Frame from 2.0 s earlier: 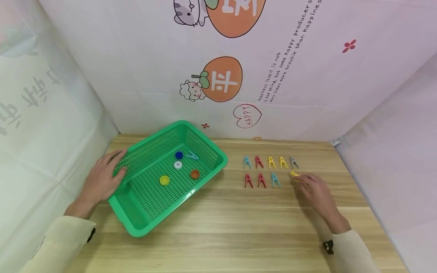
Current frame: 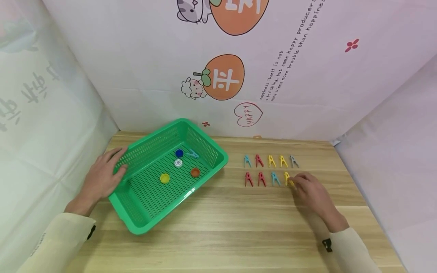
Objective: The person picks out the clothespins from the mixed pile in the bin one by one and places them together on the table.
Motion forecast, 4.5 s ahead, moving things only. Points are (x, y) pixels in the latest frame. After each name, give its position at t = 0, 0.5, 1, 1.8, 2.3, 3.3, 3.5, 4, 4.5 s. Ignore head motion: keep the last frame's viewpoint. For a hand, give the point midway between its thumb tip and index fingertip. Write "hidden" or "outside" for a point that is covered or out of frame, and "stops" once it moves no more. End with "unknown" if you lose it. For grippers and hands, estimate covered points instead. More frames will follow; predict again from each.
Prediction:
right hand: (297, 183) (288, 171) (266, 161) (228, 146) (207, 132) (188, 133) (188, 136) (189, 145) (190, 152)

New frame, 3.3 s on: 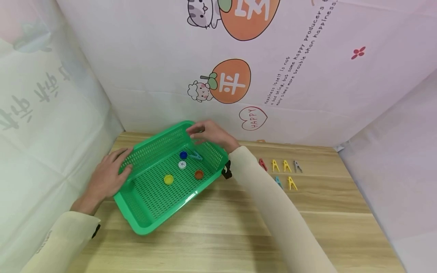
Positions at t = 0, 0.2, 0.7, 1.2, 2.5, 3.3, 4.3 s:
light blue clothespin: (197, 156) (197, 156) (197, 156) (195, 157) (185, 162) (181, 152) (200, 148)
right hand: (193, 135) (193, 138) (193, 147) (194, 153) (197, 161) (193, 157) (211, 156)

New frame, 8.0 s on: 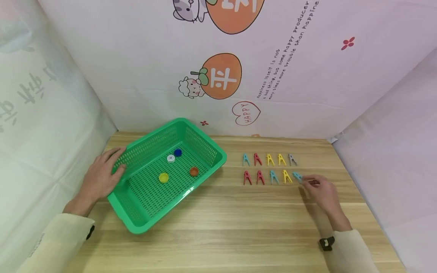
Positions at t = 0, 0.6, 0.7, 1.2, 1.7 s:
right hand: (307, 180) (304, 175) (303, 176) (300, 174) (300, 175)

